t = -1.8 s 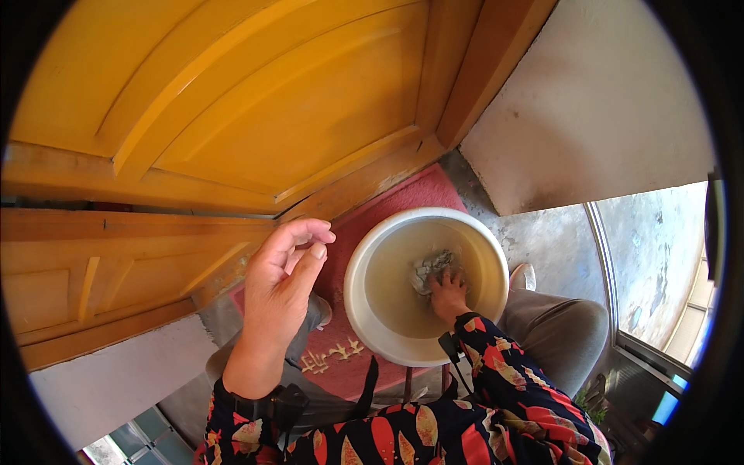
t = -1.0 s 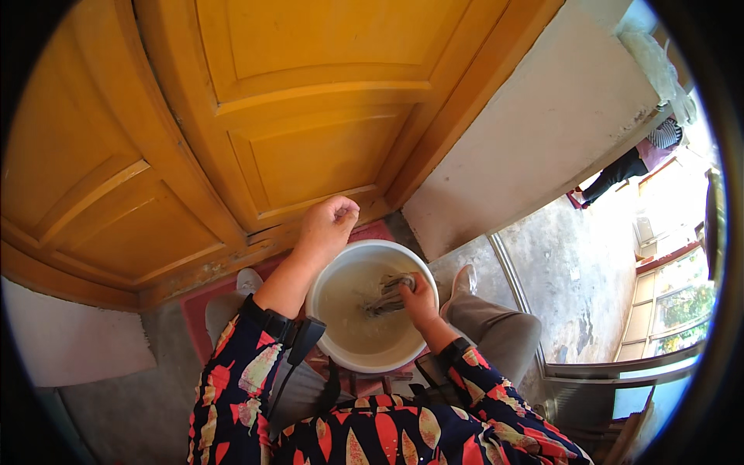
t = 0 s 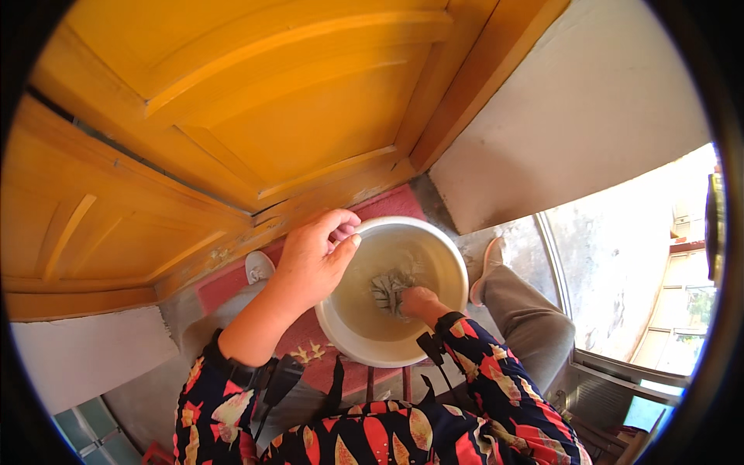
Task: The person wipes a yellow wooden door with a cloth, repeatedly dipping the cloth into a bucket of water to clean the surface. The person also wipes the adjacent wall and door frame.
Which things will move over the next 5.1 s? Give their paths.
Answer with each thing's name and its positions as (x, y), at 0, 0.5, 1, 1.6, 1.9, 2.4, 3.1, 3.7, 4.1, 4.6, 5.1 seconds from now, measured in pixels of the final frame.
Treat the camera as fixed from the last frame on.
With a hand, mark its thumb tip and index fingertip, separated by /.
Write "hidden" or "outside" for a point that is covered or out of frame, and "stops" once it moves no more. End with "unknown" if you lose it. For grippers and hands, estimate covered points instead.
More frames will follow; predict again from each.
grey striped cloth: (391, 291) (420, 307) (416, 285) (423, 294) (410, 303) (408, 310) (398, 301) (413, 308) (410, 313) (408, 301) (409, 324)
left hand: (355, 240)/(357, 226) (393, 313)/(408, 265) (410, 296)/(420, 270) (403, 279)/(416, 257) (402, 281)/(415, 268) (411, 283)/(416, 270) (412, 288)/(407, 284) (425, 281)/(423, 274) (430, 291)/(421, 291) (422, 286)/(415, 285) (427, 299)/(450, 274)
right hand: (405, 307)/(406, 302) (438, 315)/(435, 304) (447, 284)/(428, 286) (443, 277)/(421, 271) (419, 314)/(409, 274) (394, 329)/(398, 284) (376, 332)/(414, 276) (458, 296)/(404, 275) (397, 340)/(390, 321) (376, 324)/(382, 314) (417, 349)/(388, 343)

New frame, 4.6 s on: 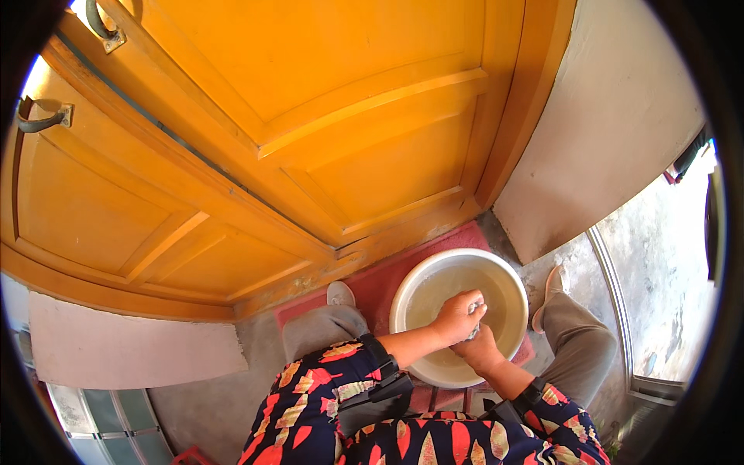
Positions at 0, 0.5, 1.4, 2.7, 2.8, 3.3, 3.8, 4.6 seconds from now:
grey striped cloth: (473, 320) (470, 328) (459, 331) (460, 326) (459, 324) (471, 308) (468, 299) (481, 287)
left hand: (485, 305)/(479, 305) (484, 303)/(506, 286) (476, 306)/(486, 309) (479, 306)/(494, 298) (478, 304)/(492, 298) (488, 287)/(495, 288) (484, 279)/(482, 275) (457, 306)/(458, 284)
right hand: (444, 340)/(449, 332) (476, 351)/(452, 348) (434, 348)/(440, 340) (449, 343)/(440, 337) (448, 341)/(442, 335) (448, 334)/(456, 322) (444, 320)/(452, 307) (502, 269)/(493, 254)

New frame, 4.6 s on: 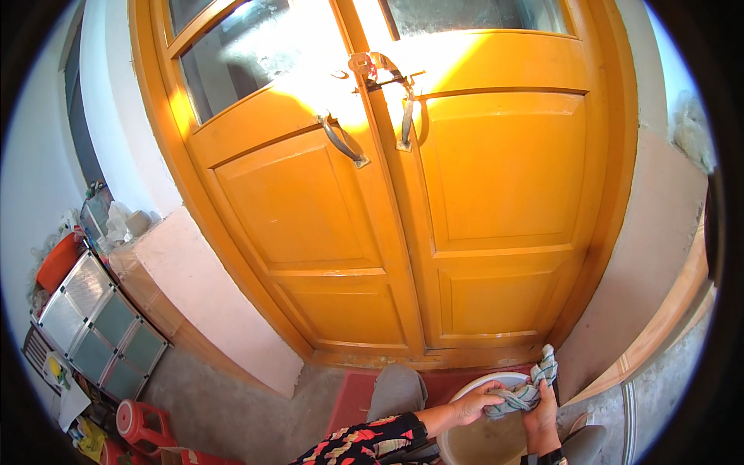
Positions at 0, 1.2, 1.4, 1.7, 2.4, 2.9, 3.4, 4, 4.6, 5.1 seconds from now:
grey striped cloth: (523, 392) (513, 372) (519, 369) (514, 394) (516, 378) (480, 391) (482, 355) (514, 399) (515, 397) (505, 354)
left hand: (501, 400)/(507, 387) (507, 362)/(519, 363) (518, 379)/(526, 366) (500, 386)/(512, 376) (486, 383)/(493, 387) (491, 372)/(509, 374) (499, 353)/(511, 347) (515, 400)/(533, 381) (505, 379)/(516, 380) (499, 371)/(515, 349)
right hand: (543, 381)/(540, 371) (530, 385)/(529, 386) (527, 387)/(525, 383) (535, 389)/(533, 386) (505, 390)/(509, 373) (502, 377)/(508, 355) (513, 388)/(509, 389) (495, 402)/(502, 388) (506, 405)/(503, 394) (540, 381)/(546, 367)

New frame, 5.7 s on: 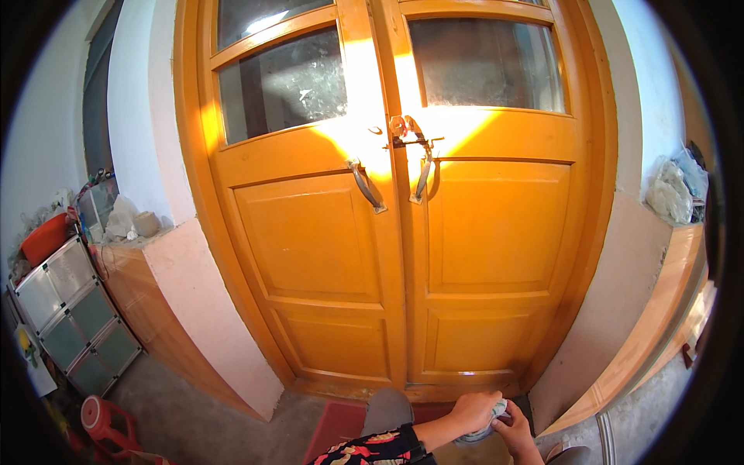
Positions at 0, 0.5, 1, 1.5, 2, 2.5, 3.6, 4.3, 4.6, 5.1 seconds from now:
grey striped cloth: (486, 421) (499, 404) (509, 406) (507, 387) (370, 301) (347, 126) (239, 195) (346, 187) (314, 196) (250, 218)
left hand: (487, 414)/(496, 397) (502, 387)/(510, 379) (488, 391)/(506, 394) (503, 410)/(501, 371) (365, 296)/(361, 283) (372, 160)/(361, 140) (249, 192)/(237, 193) (365, 202)/(362, 190) (322, 208)/(312, 191) (263, 223)/(250, 213)
right hand: (495, 422)/(505, 402) (502, 431)/(506, 401) (522, 401)/(531, 381) (525, 370)/(514, 364) (424, 272)/(426, 257) (366, 193)/(369, 182) (364, 195)/(374, 185) (367, 190)/(369, 184) (368, 191)/(374, 184) (365, 190)/(375, 187)

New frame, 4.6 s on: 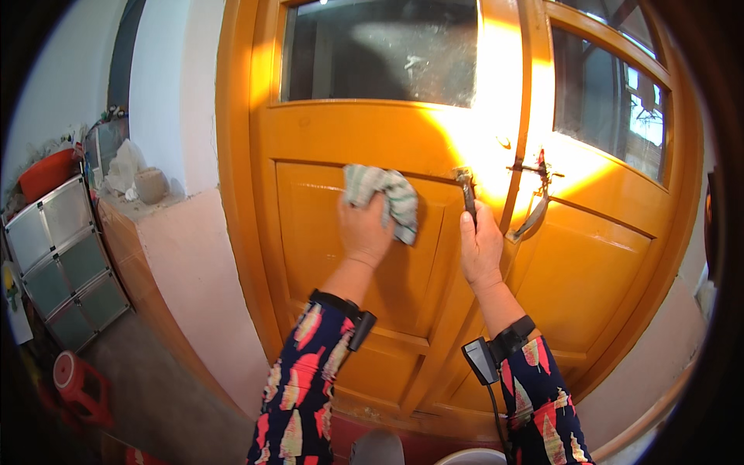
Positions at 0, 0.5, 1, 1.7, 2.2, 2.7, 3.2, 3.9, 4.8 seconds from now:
grey striped cloth: (384, 196) (288, 202) (298, 302) (412, 201) (317, 295) (410, 215) (380, 323) (430, 223) (455, 279)
left hand: (390, 214)/(383, 190) (303, 212)/(289, 196) (305, 302)/(298, 290) (418, 215)/(415, 182) (325, 291)/(309, 279) (429, 229)/(426, 207) (384, 334)/(384, 314) (439, 241)/(441, 214) (454, 287)/(468, 267)

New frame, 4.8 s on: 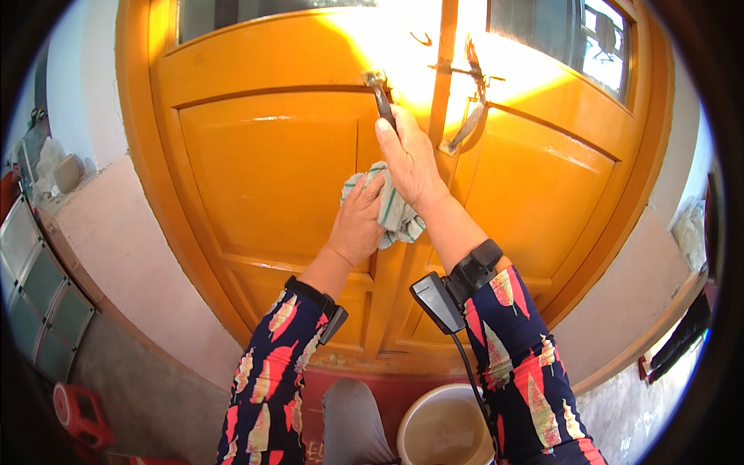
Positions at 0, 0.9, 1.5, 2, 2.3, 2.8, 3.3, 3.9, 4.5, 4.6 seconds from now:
grey striped cloth: (388, 205) (361, 165) (327, 21) (350, 25) (272, 38) (195, 124) (222, 244) (288, 285) (325, 287) (315, 286)
left hand: (389, 213)/(401, 189) (364, 173)/(366, 148) (321, 32)/(307, 17) (352, 39)/(353, 15) (278, 47)/(268, 19) (207, 127)/(188, 116) (230, 241)/(219, 231) (284, 282)/(279, 276) (336, 273)/(319, 264) (326, 272)/(308, 264)
right hand: (378, 123)/(385, 114) (383, 127)/(390, 113) (373, 138)/(382, 119) (378, 142)/(389, 116) (387, 139)/(398, 110) (393, 133)/(407, 108) (391, 132)/(406, 109) (389, 128)/(403, 108) (395, 125)/(406, 103) (396, 124)/(406, 101)

